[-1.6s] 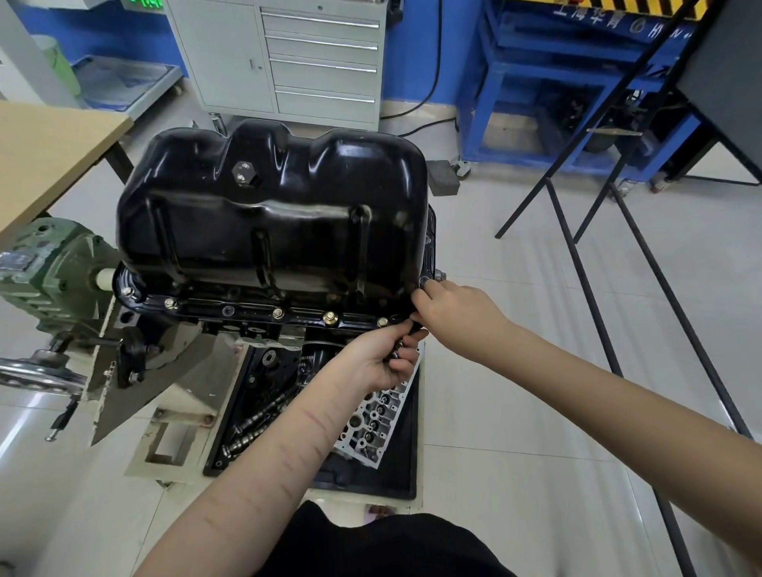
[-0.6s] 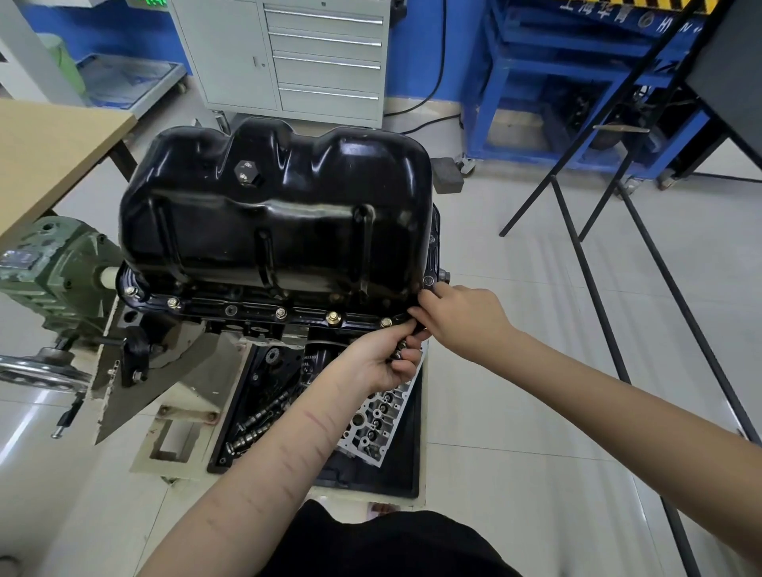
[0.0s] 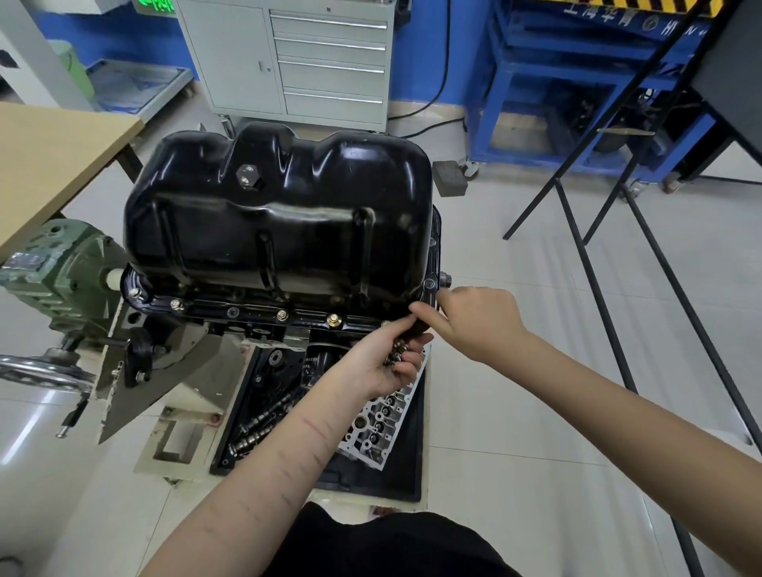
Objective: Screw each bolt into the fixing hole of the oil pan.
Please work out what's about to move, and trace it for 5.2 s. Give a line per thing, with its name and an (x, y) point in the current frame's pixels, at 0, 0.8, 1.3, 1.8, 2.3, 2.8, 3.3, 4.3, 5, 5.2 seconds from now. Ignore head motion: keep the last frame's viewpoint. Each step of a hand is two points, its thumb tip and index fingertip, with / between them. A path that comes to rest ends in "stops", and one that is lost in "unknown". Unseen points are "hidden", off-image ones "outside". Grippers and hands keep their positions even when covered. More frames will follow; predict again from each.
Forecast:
handful of silver bolts: (398, 351) (437, 352) (426, 351) (417, 349) (417, 349) (416, 348) (416, 348) (426, 356) (435, 344) (430, 338)
silver flange bolt: hidden hidden (458, 257) (430, 277) stops
left hand: (418, 316)/(433, 341) (439, 325)/(471, 339) (442, 322)/(461, 334) (433, 326)/(447, 329) (434, 326)/(446, 329) (433, 326)/(444, 328) (434, 325)/(444, 327) (440, 327)/(464, 338) (442, 305)/(472, 327) (440, 301)/(461, 320)
right hand: (410, 300)/(447, 311) (450, 369)/(434, 362) (455, 261)/(447, 251) (427, 278)/(426, 270) (427, 284)/(427, 275) (427, 275)/(431, 272) (433, 286)/(446, 282) (425, 281)/(432, 270) (450, 359)/(437, 338) (449, 351)/(446, 343)

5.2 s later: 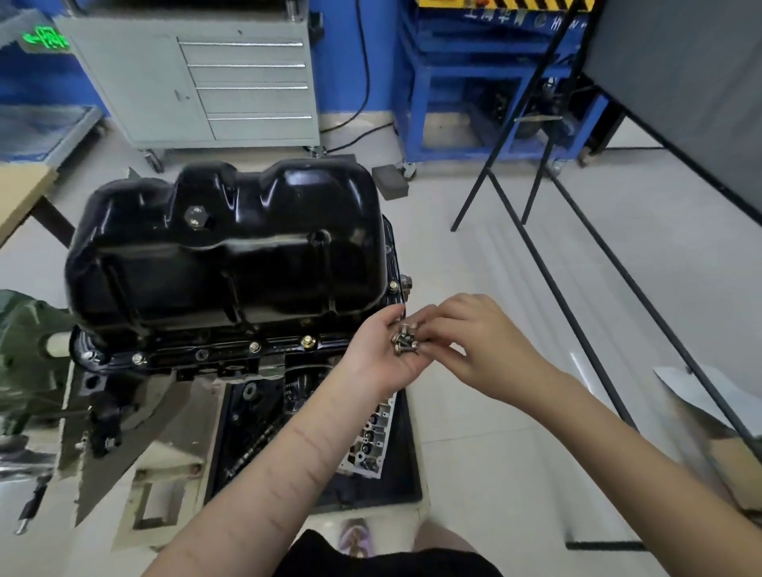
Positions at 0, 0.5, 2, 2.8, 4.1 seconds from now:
handful of silver bolts: (404, 341) (422, 305) (426, 297) (426, 299) (421, 291)
silver flange bolt: hidden (425, 228) (386, 243) stops
left hand: (406, 305)/(428, 320) (429, 278)/(446, 280) (416, 264)/(443, 266) (415, 266)/(442, 270) (407, 260)/(444, 258)
right hand: (422, 350)/(419, 343) (424, 227)/(417, 225) (379, 243)/(388, 239) stops

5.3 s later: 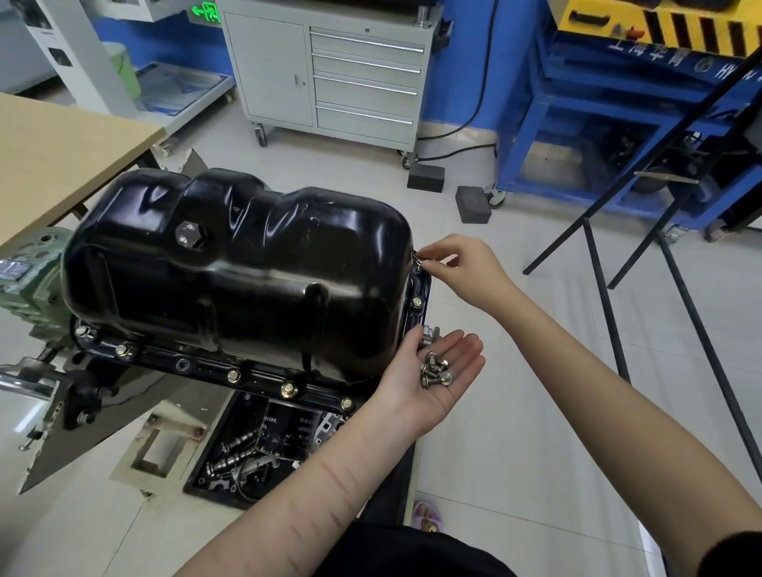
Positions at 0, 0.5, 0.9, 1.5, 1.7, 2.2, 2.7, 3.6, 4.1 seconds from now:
right hand: (421, 260)/(412, 252) (410, 262)/(417, 254) (409, 259)/(428, 252) (418, 260)/(427, 258) (416, 260)/(420, 258) (413, 260)/(417, 254) (419, 259)/(415, 260) (410, 259)/(417, 246) (404, 248)/(427, 261)

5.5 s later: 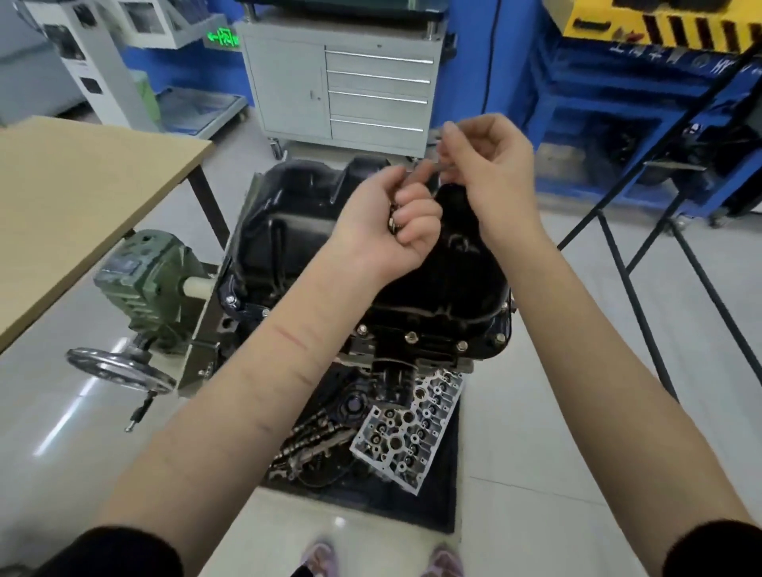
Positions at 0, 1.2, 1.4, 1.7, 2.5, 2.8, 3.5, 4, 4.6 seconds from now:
handful of silver bolts: (393, 220) (317, 137) (317, 142) (325, 148) (323, 138) stops
silver flange bolt: (438, 140) (468, 111) (476, 102) (498, 135) (470, 228) stops
left hand: (412, 167)/(429, 168) (335, 111)/(344, 98) (331, 120)/(344, 108) (337, 129)/(352, 120) (342, 117)/(354, 117) (344, 117)/(355, 116) stops
right hand: (443, 128)/(456, 134) (460, 115)/(472, 105) (473, 111)/(477, 98) (499, 145)/(500, 125) (470, 221)/(473, 227) (470, 217)/(474, 225) (475, 216)/(476, 222) (462, 219)/(470, 222) (456, 220)/(474, 223)

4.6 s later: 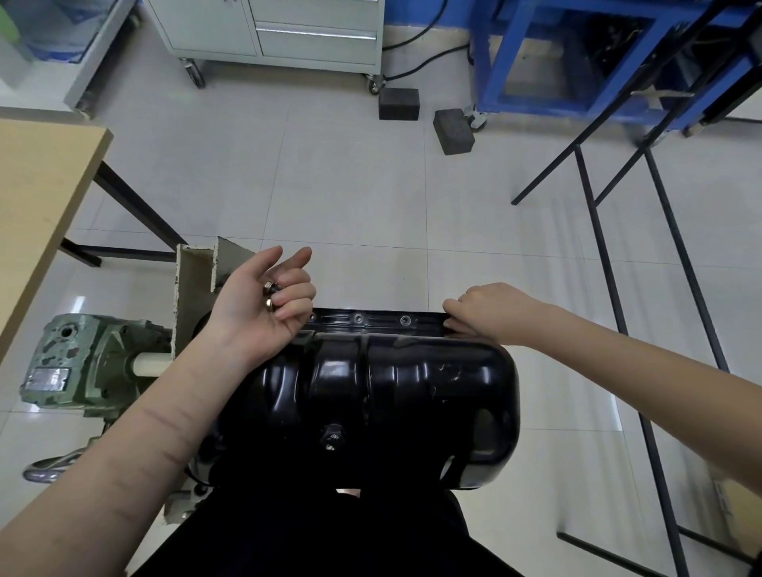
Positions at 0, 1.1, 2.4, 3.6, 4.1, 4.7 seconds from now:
handful of silver bolts: (270, 296) (270, 296) (269, 295) (312, 295) stops
left hand: (290, 252)/(308, 254) (289, 253)/(309, 254) (287, 252)/(307, 253) (308, 245)/(352, 254) (300, 247)/(348, 257) (301, 248)/(350, 260)
right hand: (437, 315)/(456, 311) (439, 303)/(473, 322) (449, 320)/(470, 323) (320, 280)/(312, 256) (323, 289)/(315, 279) (334, 290)/(322, 276)

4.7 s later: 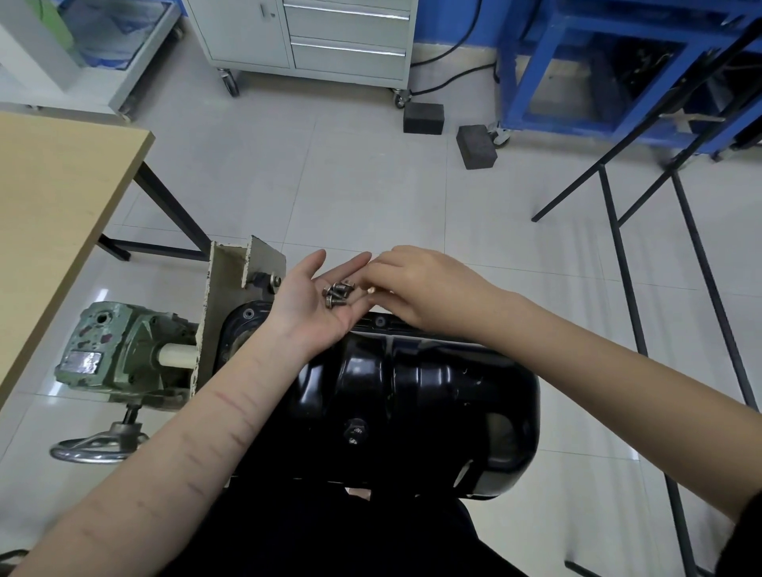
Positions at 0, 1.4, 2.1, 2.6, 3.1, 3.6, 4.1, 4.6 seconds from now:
handful of silver bolts: (337, 294) (268, 288) (270, 284) (272, 286) (273, 286) stops
silver flange bolt: (361, 289) (378, 319) stops
left hand: (332, 249)/(380, 262) (252, 244)/(281, 247) (256, 238)/(290, 245) (258, 237)/(293, 244) (259, 237)/(294, 244) (263, 236)/(300, 245) stops
right hand: (363, 290)/(352, 276) (373, 310)/(373, 308) (371, 309)/(365, 311) (371, 313)/(363, 312) (376, 310)/(372, 311) (376, 307)/(360, 306) (376, 308)/(370, 305) (382, 306)/(367, 307)

